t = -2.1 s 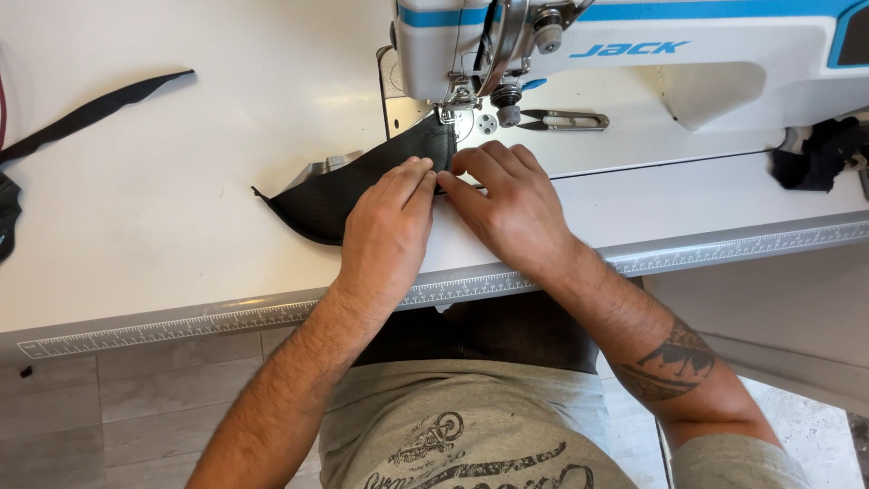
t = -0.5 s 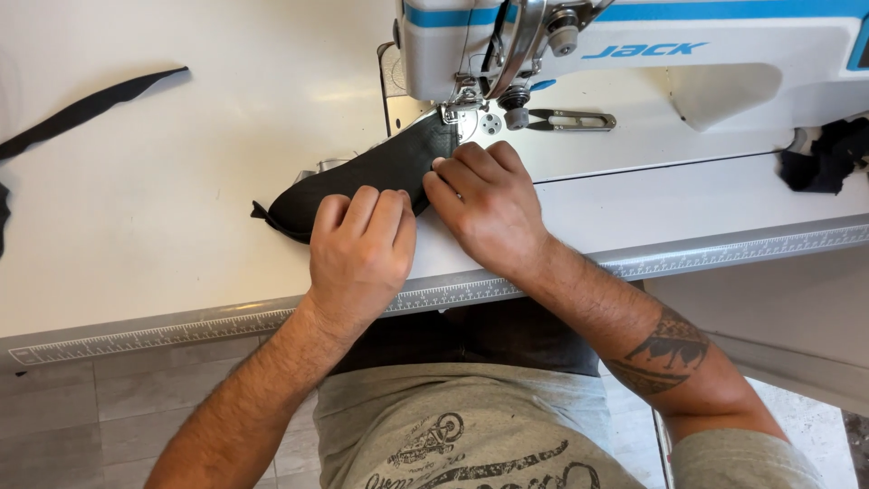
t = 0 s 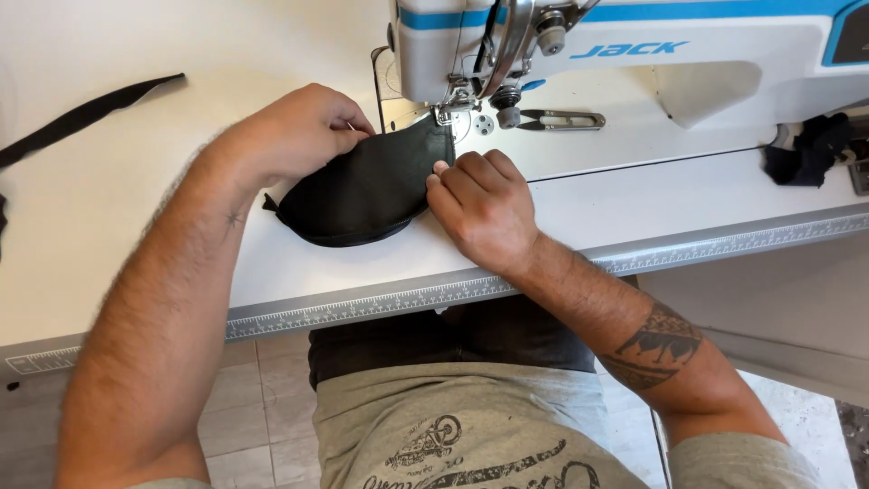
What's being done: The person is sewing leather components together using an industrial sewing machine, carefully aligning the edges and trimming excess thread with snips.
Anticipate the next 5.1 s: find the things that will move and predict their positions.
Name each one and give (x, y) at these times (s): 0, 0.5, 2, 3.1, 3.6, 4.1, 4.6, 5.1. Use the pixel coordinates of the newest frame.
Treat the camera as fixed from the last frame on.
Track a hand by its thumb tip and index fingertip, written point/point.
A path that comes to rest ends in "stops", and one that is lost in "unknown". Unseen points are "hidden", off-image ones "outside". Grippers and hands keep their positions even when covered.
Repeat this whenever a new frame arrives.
left hand: (359, 136)/(374, 144) (355, 136)/(371, 131) (424, 199)/(423, 195) (416, 202)/(412, 211) (415, 197)/(411, 204) (417, 196)/(412, 202) (417, 193)/(417, 201) (424, 186)/(419, 200)
right hand: (439, 160)/(440, 184) (444, 173)/(453, 207) (453, 208)/(436, 196) (456, 184)/(439, 171) (455, 186)/(440, 167) (454, 181)/(441, 163) (456, 177)/(440, 158) (457, 171)/(443, 154)

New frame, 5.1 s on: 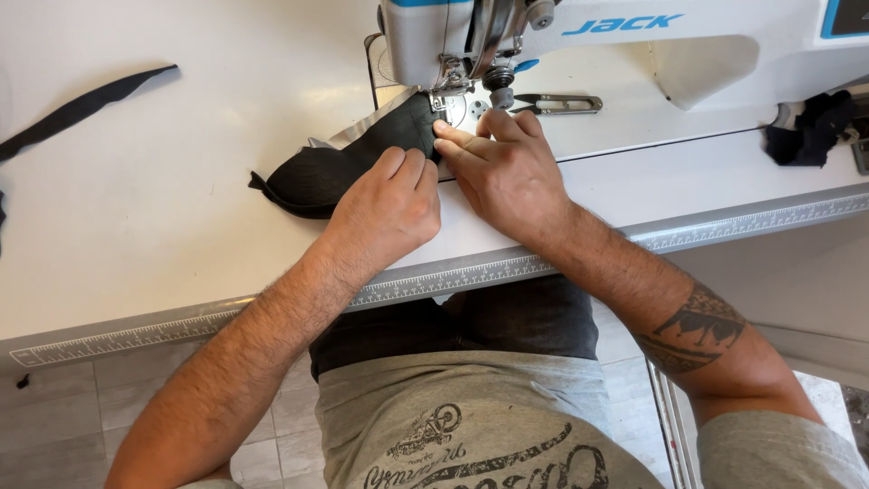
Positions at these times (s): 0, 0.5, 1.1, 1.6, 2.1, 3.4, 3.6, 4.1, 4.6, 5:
left hand: (418, 173)/(413, 186) (417, 172)/(414, 184) (416, 172)/(414, 179) (407, 171)/(405, 172) (407, 179)/(403, 187) (419, 179)/(417, 181) (422, 179)/(422, 181) (424, 175)/(424, 175) (410, 179)/(402, 168) (400, 178)/(402, 182)
right hand: (451, 157)/(437, 140) (450, 153)/(439, 137) (456, 177)/(440, 161) (449, 173)/(431, 149) (448, 181)/(429, 150) (448, 165)/(430, 139) (449, 162)/(432, 139) (451, 161)/(434, 135) (456, 159)/(432, 130) (456, 164)/(442, 153)

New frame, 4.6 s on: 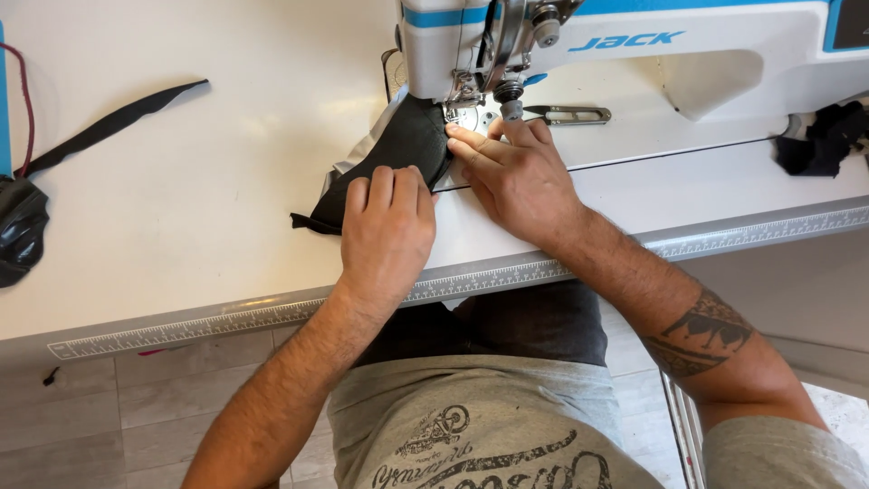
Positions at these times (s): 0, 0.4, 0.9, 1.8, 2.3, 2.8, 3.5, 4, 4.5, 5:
black leather piece with silver lining: (387, 163) (389, 164) (393, 168) (394, 169) (398, 167) (398, 161) (401, 160) (402, 150) (407, 151) (410, 146)
left hand: (425, 186)/(417, 176) (415, 186)/(417, 189) (424, 197)/(428, 205) (430, 195)/(432, 205) (428, 201)/(427, 218) (431, 198)/(430, 212) (437, 200)/(435, 209) (442, 194)/(439, 205) (451, 193)/(450, 203) (446, 189)/(443, 189)
right hand: (469, 168)/(447, 140) (469, 173)/(456, 162) (458, 173)/(431, 152) (452, 192)/(438, 180) (468, 184)/(447, 165) (463, 186)/(448, 161) (466, 174)/(447, 153) (468, 169)/(446, 145) (489, 167)/(467, 154) (487, 169)/(468, 157)

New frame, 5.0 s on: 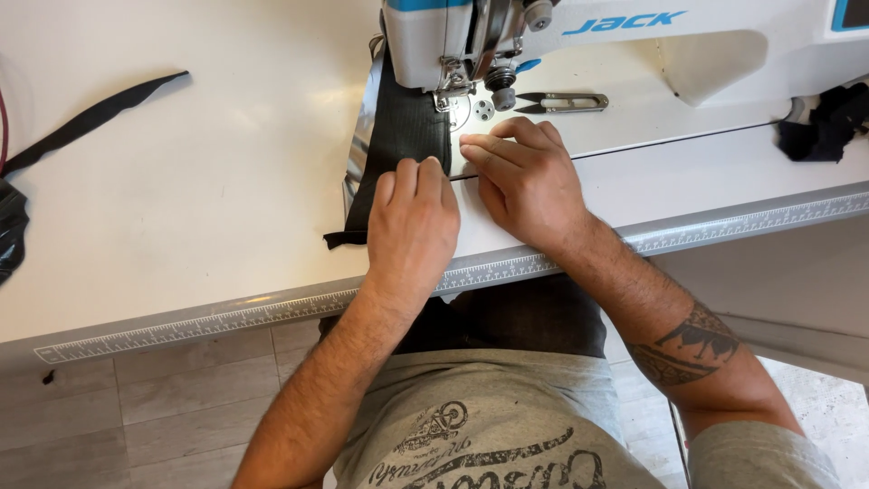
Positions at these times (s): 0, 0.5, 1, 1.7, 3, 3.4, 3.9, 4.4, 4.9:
black leather piece with silver lining: (401, 137) (402, 138) (403, 141) (400, 138) (397, 135) (397, 133) (397, 121) (396, 118) (395, 114)
left hand: (439, 182)/(436, 182) (423, 184)/(421, 182) (424, 189)/(430, 190) (433, 197)/(433, 193) (430, 191)/(430, 199) (430, 184)/(428, 197) (432, 181)/(430, 192) (439, 187)/(439, 181) (442, 180)/(437, 180)
right hand: (480, 160)/(461, 148) (467, 169)/(457, 167) (446, 187)/(443, 184) (448, 187)/(439, 169) (452, 190)/(438, 152) (450, 191)/(438, 147) (458, 186)/(439, 148) (458, 182)/(438, 158) (453, 181)/(437, 148)

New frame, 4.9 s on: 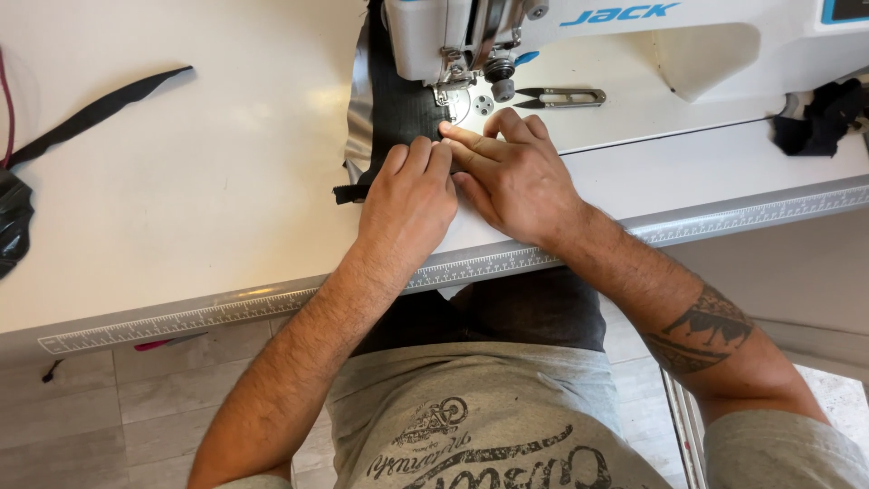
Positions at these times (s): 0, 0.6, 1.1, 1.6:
left hand: (443, 171)/(439, 172) (444, 162)/(438, 168) (418, 157)/(417, 158) (422, 161)/(426, 181)

